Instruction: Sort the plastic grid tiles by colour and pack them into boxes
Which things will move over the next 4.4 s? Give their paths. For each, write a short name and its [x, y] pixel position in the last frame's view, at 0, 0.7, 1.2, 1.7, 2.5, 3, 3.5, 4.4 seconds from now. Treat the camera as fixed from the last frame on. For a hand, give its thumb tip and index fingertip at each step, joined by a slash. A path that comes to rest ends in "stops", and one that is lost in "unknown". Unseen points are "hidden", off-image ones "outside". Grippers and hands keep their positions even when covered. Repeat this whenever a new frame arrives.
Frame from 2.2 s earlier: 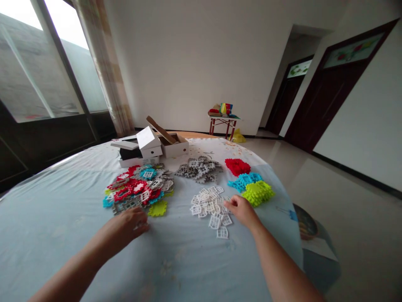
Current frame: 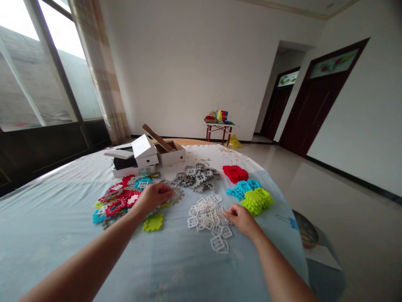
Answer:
solid lime green tile: [153, 222] [153, 222] [156, 223] [165, 223] [177, 224] [250, 181] [265, 192] hidden
left hand: [176, 194]/[170, 197] [166, 197]/[166, 195] [153, 232]/[154, 231] unknown
right hand: [224, 213]/[232, 219] [224, 213]/[232, 219] [224, 214]/[233, 220] [222, 213]/[230, 218] [222, 212]/[228, 216] [221, 211]/[225, 214] [222, 211]/[224, 214] [221, 212]/[229, 218]

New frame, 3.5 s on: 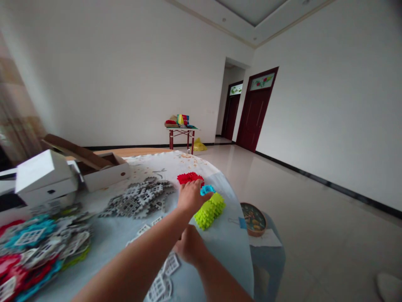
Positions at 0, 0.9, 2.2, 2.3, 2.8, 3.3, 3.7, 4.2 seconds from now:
left hand: [210, 193]/[203, 184] [40, 265]/[37, 269] [67, 218]/[73, 216] [55, 227]/[63, 224] [95, 229]/[95, 222] [55, 288]/[74, 259] [89, 250]/[90, 230] [62, 295]/[78, 259]
right hand: [170, 240]/[172, 243] [168, 242]/[178, 245] stops

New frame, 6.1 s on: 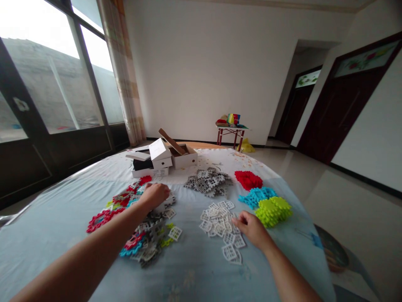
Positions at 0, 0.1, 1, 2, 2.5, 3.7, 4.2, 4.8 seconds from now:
lime green open frame tile: [167, 237] [167, 237] [167, 237] [167, 237] [174, 235] [196, 232] [194, 237] [194, 229]

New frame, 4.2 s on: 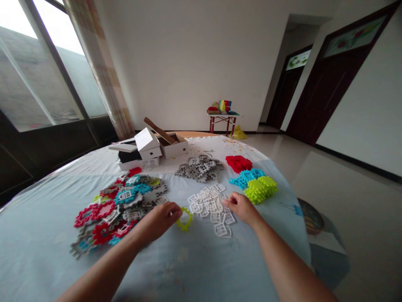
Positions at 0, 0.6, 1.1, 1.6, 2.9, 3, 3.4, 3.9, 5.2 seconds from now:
lime green open frame tile: [185, 220] [186, 213] [248, 175] [266, 182] hidden hidden hidden hidden hidden
white window grid tile: hidden hidden hidden hidden [169, 192] [178, 188] hidden hidden hidden
left hand: [182, 213]/[180, 217] [184, 222]/[180, 210] [249, 185]/[243, 174] [246, 173]/[239, 165] [171, 190]/[165, 192] [180, 186]/[174, 188] [196, 181]/[196, 180] [161, 202]/[166, 198] [160, 219]/[169, 202]

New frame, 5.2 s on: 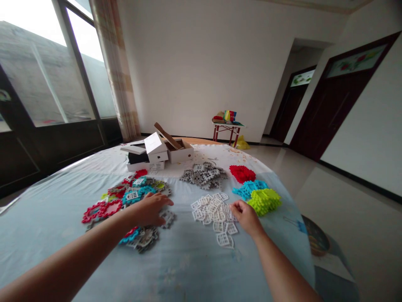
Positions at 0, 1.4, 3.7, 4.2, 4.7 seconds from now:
grey toothed tile: [166, 219] [189, 174] hidden hidden hidden
left hand: [163, 222]/[173, 206] [186, 170]/[183, 165] [154, 174]/[153, 176] unknown
right hand: [230, 206]/[233, 211] [230, 206]/[232, 211] [230, 200]/[231, 205] [230, 199]/[230, 204] [230, 197]/[229, 202]

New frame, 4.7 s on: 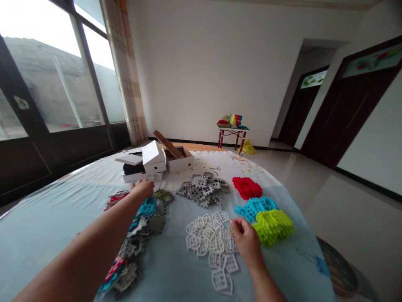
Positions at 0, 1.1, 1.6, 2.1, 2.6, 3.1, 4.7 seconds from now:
small lime green tile: [161, 195] [161, 195] [161, 195] [165, 198] [155, 210] [156, 219] hidden
left hand: [158, 185]/[157, 181] [192, 173]/[189, 179] [164, 185]/[162, 183] [166, 196]/[163, 195] [155, 217]/[152, 210] [147, 231]/[156, 215] [188, 184]/[185, 186]

